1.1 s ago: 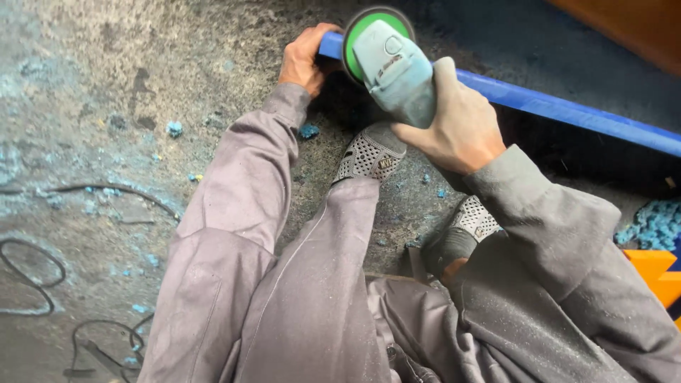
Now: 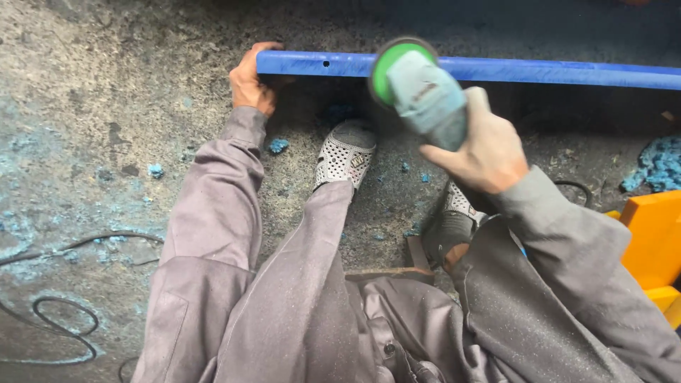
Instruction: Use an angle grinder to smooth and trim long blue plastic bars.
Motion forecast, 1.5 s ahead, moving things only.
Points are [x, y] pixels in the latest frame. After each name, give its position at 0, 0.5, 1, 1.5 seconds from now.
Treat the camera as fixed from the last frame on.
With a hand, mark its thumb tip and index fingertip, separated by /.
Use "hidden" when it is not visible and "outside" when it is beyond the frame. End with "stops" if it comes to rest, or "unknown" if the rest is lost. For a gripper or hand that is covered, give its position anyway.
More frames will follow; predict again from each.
angle grinder with green disc: [428, 98] [590, 130] [483, 94] [599, 142]
long blue plastic bar: [473, 69] [483, 72] [498, 68] [475, 64]
left hand: [286, 69]/[283, 48] [292, 68]/[285, 45] [295, 55]/[290, 28] [293, 52]/[286, 20]
right hand: [425, 149]/[464, 103] [558, 154]/[603, 152] [461, 139]/[513, 113] [563, 157]/[605, 163]

